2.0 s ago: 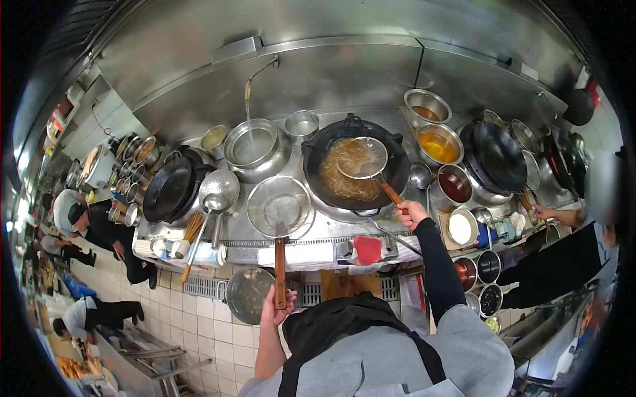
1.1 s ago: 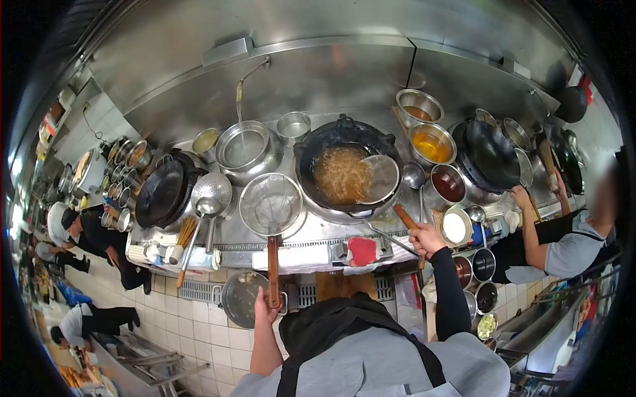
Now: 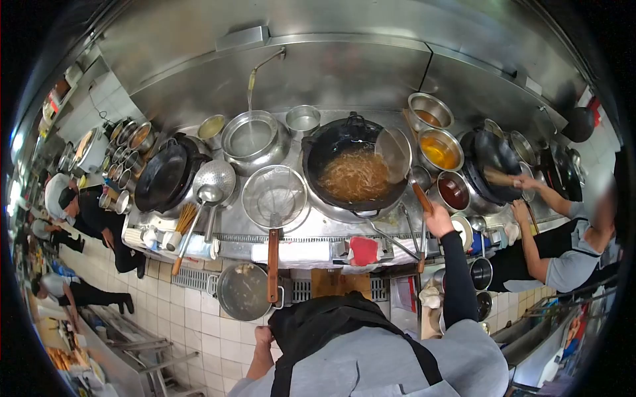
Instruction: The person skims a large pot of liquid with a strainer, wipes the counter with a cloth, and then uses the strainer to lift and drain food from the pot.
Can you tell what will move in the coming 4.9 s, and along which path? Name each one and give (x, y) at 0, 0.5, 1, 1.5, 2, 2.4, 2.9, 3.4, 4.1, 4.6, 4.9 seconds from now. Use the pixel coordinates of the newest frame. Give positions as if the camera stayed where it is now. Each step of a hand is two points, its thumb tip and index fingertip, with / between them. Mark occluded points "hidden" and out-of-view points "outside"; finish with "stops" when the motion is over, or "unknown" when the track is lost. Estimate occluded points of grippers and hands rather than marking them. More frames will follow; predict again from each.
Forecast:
small mesh skimmer with light wooden handle: (393, 155) (361, 184) (363, 156) (389, 162) (359, 175) (393, 148) (350, 161) (355, 165) (369, 177) (347, 171) (339, 136)
left hand: (270, 327)/(270, 327) (271, 331)/(272, 333) (278, 341)/(278, 343) (280, 339)/(282, 338) (275, 336)/(280, 335) (278, 339)/(281, 338) (279, 343)/(280, 343) (277, 341)/(280, 341) (275, 339)/(279, 340) (274, 342)/(277, 342) (273, 347)/(275, 346)
right hand: (425, 213)/(427, 205) (413, 232)/(417, 233) (403, 203)/(402, 205) (423, 219)/(425, 214) (411, 230)/(408, 229) (422, 213)/(427, 205) (398, 218)/(394, 214) (408, 236)/(409, 224) (396, 236)/(397, 236) (387, 234)/(385, 232) (376, 225)/(379, 212)

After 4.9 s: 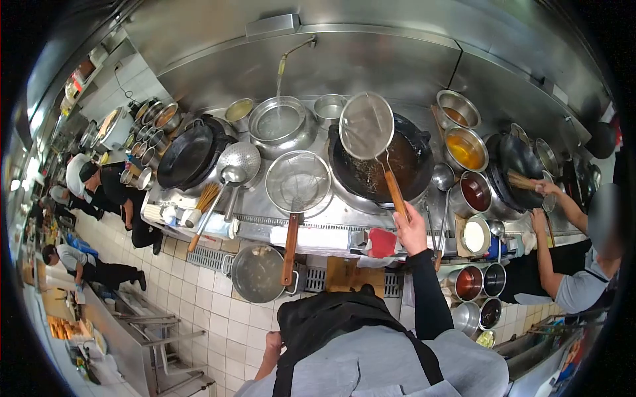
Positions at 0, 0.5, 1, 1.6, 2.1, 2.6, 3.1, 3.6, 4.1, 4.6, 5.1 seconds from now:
small mesh skimmer with light wooden handle: (367, 126) (317, 127) (313, 140) (301, 185) stops
red and gray cleaning cloth: (382, 242) (382, 242) (382, 242) (382, 239) (377, 273) (368, 263) (338, 243) (306, 230) (308, 246) (309, 231) (307, 237)
left hand: (280, 331)/(283, 331) (279, 337)/(283, 336) (277, 338)/(281, 338) (311, 311)/(305, 311) (374, 257)/(386, 257) (365, 259)/(382, 259) (317, 271)/(322, 272) (317, 268)/(318, 267) (309, 263)/(314, 267) (314, 261)/(318, 268) (314, 263)/(318, 269)
right hand: (397, 216)/(401, 204) (335, 174)/(339, 167) (330, 221)/(332, 211) (380, 257)/(379, 243) (386, 266)/(384, 257) (372, 266)/(368, 259) (347, 233)/(339, 240) (299, 226)/(302, 237) (304, 237)/(305, 246) (307, 223)/(307, 236) (305, 229)/(304, 237)

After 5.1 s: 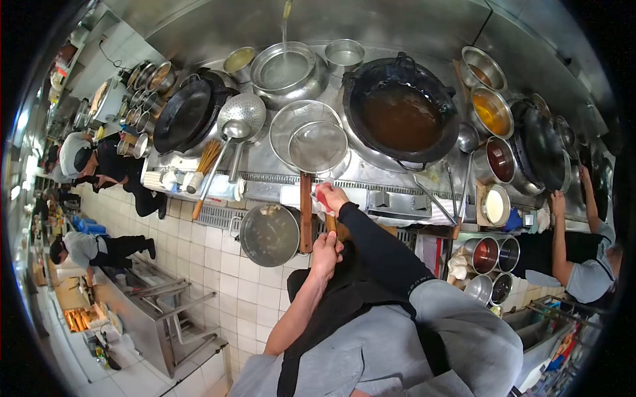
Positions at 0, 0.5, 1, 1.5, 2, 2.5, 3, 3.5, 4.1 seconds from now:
small mesh skimmer with light wooden handle: (318, 147) (316, 146) (317, 141) (316, 128) stops
red and gray cleaning cloth: (321, 197) (328, 213) (344, 230) (350, 216) (309, 205) (304, 188) (302, 205) (304, 206) (304, 223)
left hand: (332, 230)/(336, 237) (336, 236)/(341, 242) (342, 237)/(347, 240) (294, 243)/(311, 244) (284, 230)/(307, 228) (298, 234)/(308, 235) (301, 235)/(308, 238) (301, 238)/(308, 242) (285, 224)/(291, 225)
right hand: (320, 189)/(318, 197) (327, 206)/(323, 212) (344, 228)/(343, 231) (358, 210)/(346, 223) (299, 231)/(294, 218) (298, 197)/(300, 182) (302, 211)/(304, 198) (302, 204)/(301, 196) (298, 231)/(297, 220)

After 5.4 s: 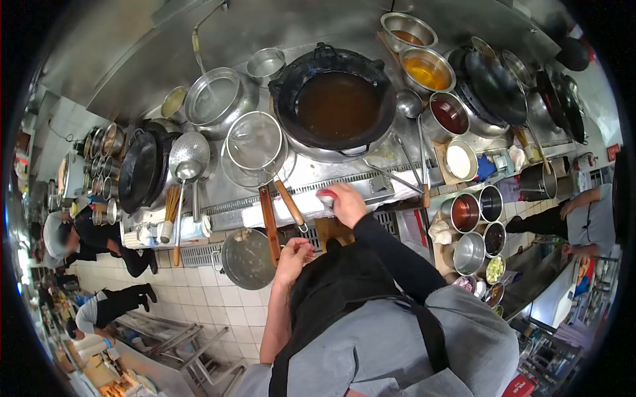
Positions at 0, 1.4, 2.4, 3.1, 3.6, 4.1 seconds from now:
red and gray cleaning cloth: (327, 196) (362, 207) (368, 205) (358, 185) (375, 176) (360, 182)
left hand: (307, 244)/(307, 242) (310, 249)/(312, 249) (316, 241)/(318, 242) (315, 246)/(316, 247) (313, 247)/(314, 247) (319, 249)/(320, 250)
right hand: (338, 199)/(332, 194) (364, 210)/(366, 206) (381, 205)/(376, 192) (360, 205)/(356, 191) (380, 183)/(379, 175) (356, 198)/(353, 182)

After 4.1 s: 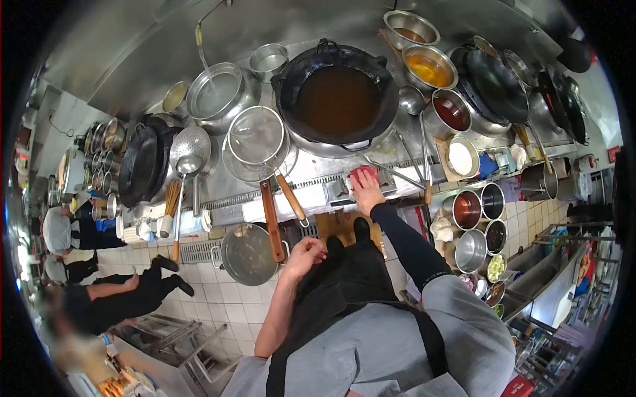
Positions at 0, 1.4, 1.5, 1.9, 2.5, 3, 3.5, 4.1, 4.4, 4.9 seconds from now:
small mesh skimmer with light wooden handle: (256, 135) (256, 135) (256, 135) (256, 135) (256, 135) (256, 135) (254, 143) (289, 73) (377, 73) (334, 97)
white paper towel: hidden (362, 222) (361, 219) (365, 241) (356, 209) (346, 248) hidden hidden hidden hidden
left hand: (320, 244)/(321, 244) (351, 233)/(352, 235) (351, 225)/(361, 225) (355, 221)/(363, 218) (362, 212)/(362, 211) (333, 264)/(332, 262) (305, 304)/(303, 306) (292, 298)/(295, 301) (282, 280)/(285, 285) (272, 229)/(283, 228)
right hand: (358, 193)/(355, 177) (358, 238)/(359, 235) (355, 230)/(355, 234) (357, 217)/(354, 223) (363, 202)/(351, 211) (339, 229)/(340, 227) (300, 208)/(299, 217) (339, 176)/(342, 168) (401, 155)/(406, 152) (377, 152)/(376, 155)

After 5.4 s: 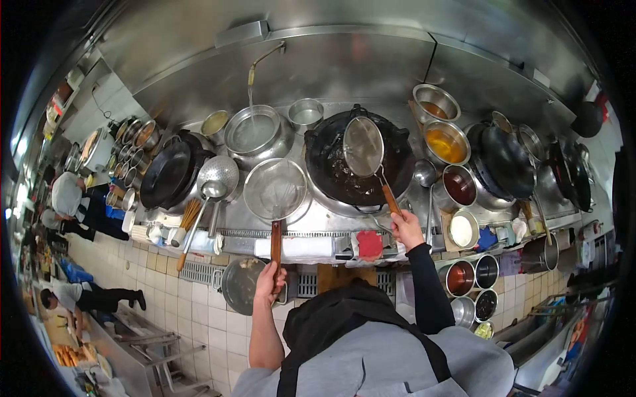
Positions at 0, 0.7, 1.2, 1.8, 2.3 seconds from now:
small mesh skimmer with light wooden handle: (364, 147) (374, 158) (350, 150) (387, 170) (354, 154)
left hand: (275, 261)/(281, 266) (292, 337)/(293, 340) (284, 329)/(285, 330) stops
right hand: (394, 214)/(393, 217) (393, 215)/(394, 218) (377, 214)/(379, 214) (392, 235)/(394, 236) (374, 219)/(375, 218)

